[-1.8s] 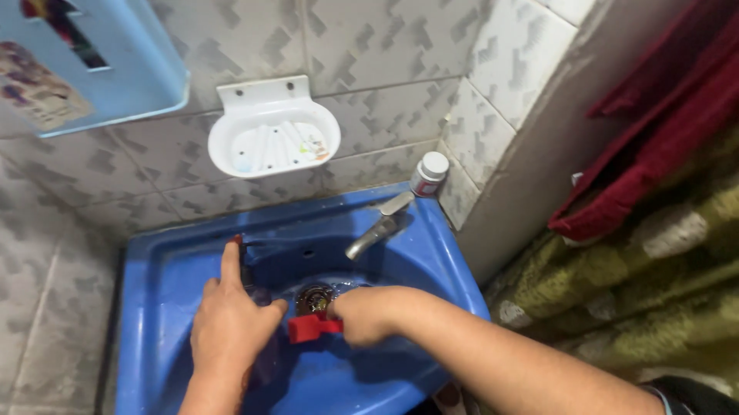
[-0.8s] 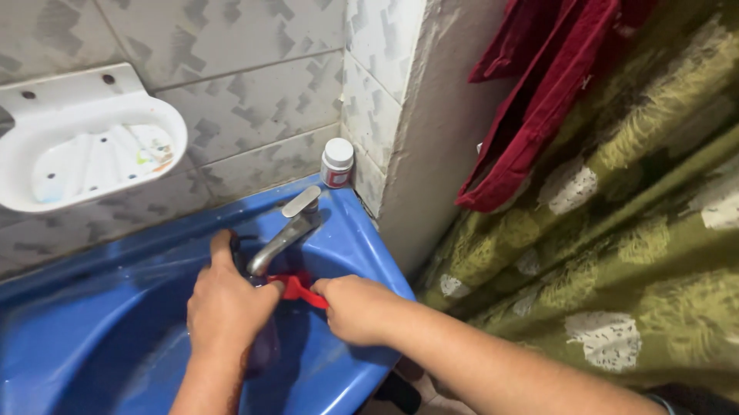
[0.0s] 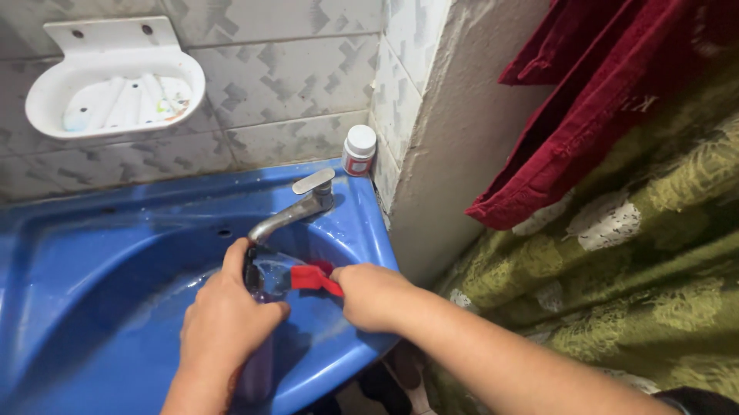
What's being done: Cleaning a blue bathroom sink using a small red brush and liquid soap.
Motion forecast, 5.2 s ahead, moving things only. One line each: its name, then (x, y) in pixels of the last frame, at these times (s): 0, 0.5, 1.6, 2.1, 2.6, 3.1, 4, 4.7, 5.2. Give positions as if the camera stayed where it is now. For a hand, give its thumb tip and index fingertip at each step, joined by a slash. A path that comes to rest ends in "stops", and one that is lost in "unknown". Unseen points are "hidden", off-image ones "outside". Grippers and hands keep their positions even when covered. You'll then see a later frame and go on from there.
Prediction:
small red scrub brush: (314, 278) (305, 284) (163, 340) (125, 358) (118, 350) (96, 322) (61, 243) (7, 285) (103, 244)
purple liquid soap pump bottle: (257, 346) (225, 381) outside outside outside outside outside outside outside
left hand: (280, 309)/(241, 239) (252, 366)/(284, 276) outside/(134, 342) outside outside (17, 338)/outside outside outside (1, 241)/outside
right hand: (352, 304)/(333, 291) (341, 307)/(329, 295) (215, 356)/(196, 339) (189, 372)/(167, 357) (180, 366)/(161, 348) (160, 345)/(140, 320) (111, 273)/(97, 247) (61, 315)/(38, 287) (153, 283)/(134, 254)

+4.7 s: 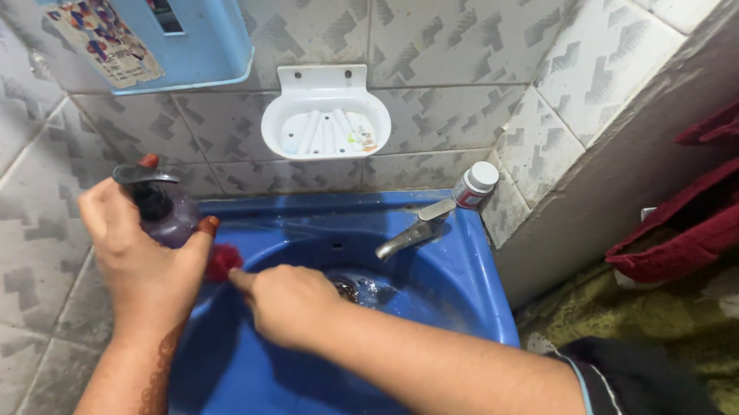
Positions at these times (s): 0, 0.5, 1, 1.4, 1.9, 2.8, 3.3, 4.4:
small red scrub brush: (224, 264) (288, 240) (241, 235) (220, 237) (189, 263) (263, 236) (281, 239) (317, 345)
purple liquid soap pump bottle: (171, 221) (197, 224) (156, 237) (116, 236) (96, 225) (192, 229) (195, 230) (207, 240)
left hand: (209, 224)/(149, 170) (238, 228)/(182, 174) (192, 236)/(134, 191) (155, 241)/(86, 189) (141, 224)/(59, 177) (223, 224)/(170, 177) (231, 236)/(159, 193) (245, 272)/(145, 244)
right hand: (260, 295)/(238, 269) (325, 279)/(303, 252) (273, 274)/(252, 245) (257, 267)/(235, 242) (242, 295)/(212, 271) (301, 256)/(282, 234) (319, 263)/(297, 240) (336, 366)/(317, 351)

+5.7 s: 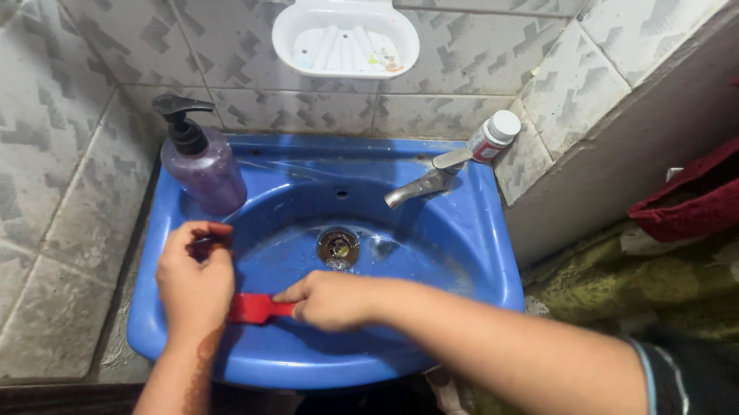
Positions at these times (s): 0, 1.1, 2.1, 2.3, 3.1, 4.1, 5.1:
small red scrub brush: (255, 308) (401, 276) (390, 243) (391, 234) (368, 223) (409, 280) (266, 307)
left hand: (219, 244)/(222, 230) (407, 180)/(401, 137) (408, 204)/(428, 176) (394, 194)/(395, 166) (475, 182)/(466, 147) (389, 155)/(383, 142) (246, 238)/(260, 218)
right hand: (294, 308)/(276, 292) (419, 297)/(409, 292) (415, 268)/(401, 257) (410, 256)/(396, 239) (419, 258)/(418, 263) (435, 285)/(415, 275) (302, 311)/(281, 300)

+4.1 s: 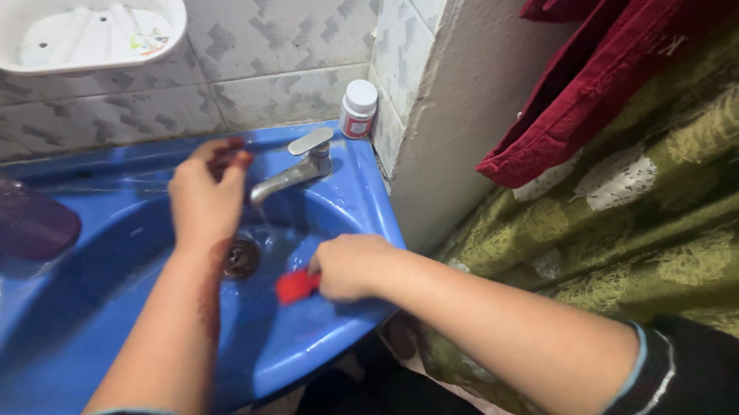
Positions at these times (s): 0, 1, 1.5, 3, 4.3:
small red scrub brush: (298, 286) (123, 358) (74, 365) outside outside
purple liquid soap pump bottle: (29, 221) (29, 221) (29, 221) (29, 221) outside
left hand: (243, 155)/(235, 142) (78, 285)/(95, 257) outside outside outside
right hand: (324, 286)/(307, 278) (168, 352)/(149, 343) (135, 356)/(119, 345) (41, 320)/(1, 288) (61, 306)/(15, 272)

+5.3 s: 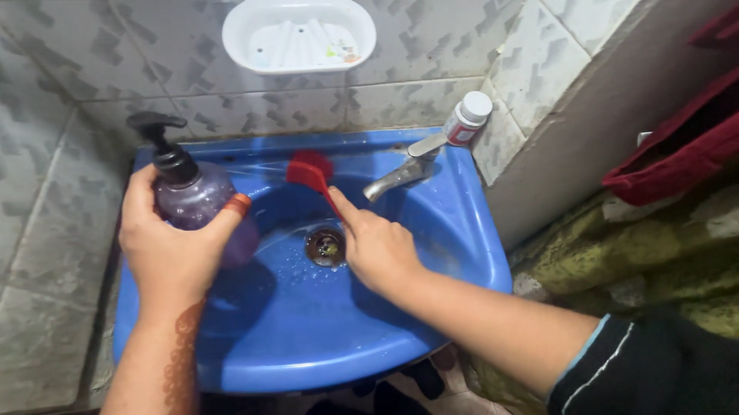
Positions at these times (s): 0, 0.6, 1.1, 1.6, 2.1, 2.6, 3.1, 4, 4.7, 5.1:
small red scrub brush: (312, 174) (346, 169) (367, 177) (413, 209) (456, 202) (484, 190) (474, 198) (482, 196) (475, 188) (478, 196)
purple liquid soap pump bottle: (199, 205) (279, 211) (363, 232) (386, 239) (407, 237) (405, 238) (410, 241) (415, 245) stops
left hand: (241, 196)/(177, 164) (309, 198)/(237, 137) (389, 219)/(323, 118) (416, 224)/(367, 145) (435, 227)/(395, 137) (431, 231)/(397, 145) (435, 232)/(400, 145) (436, 234)/(401, 148) (435, 237)/(392, 157) (438, 234)/(397, 161)
right hand: (348, 226)/(332, 187) (372, 228)/(359, 184) (400, 241)/(377, 192) (439, 256)/(422, 222) (486, 239)/(465, 209) (514, 245)/(494, 198) (496, 265)/(481, 210) (504, 247)/(489, 201) (495, 241)/(484, 198) (500, 257)/(484, 204)

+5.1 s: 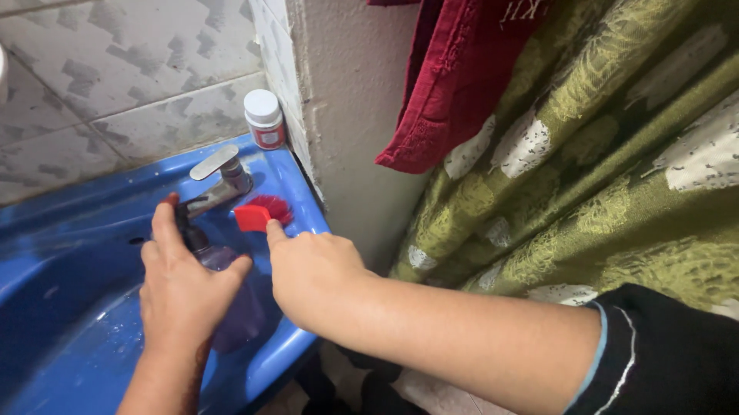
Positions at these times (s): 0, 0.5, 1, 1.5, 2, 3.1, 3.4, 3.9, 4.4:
small red scrub brush: (261, 216) (271, 262) (228, 334) (154, 395) outside (120, 362) outside outside outside
purple liquid soap pump bottle: (227, 288) (218, 287) (102, 320) outside outside outside outside outside outside
left hand: (248, 263)/(165, 202) (242, 268)/(143, 209) (146, 295)/outside (51, 317)/outside (4, 324)/outside outside outside outside outside
right hand: (298, 274)/(280, 218) (293, 307)/(278, 254) (272, 350)/(271, 337) (196, 383)/(199, 378) (147, 411)/(128, 410) (160, 371)/(140, 355) outside outside/(91, 404) outside

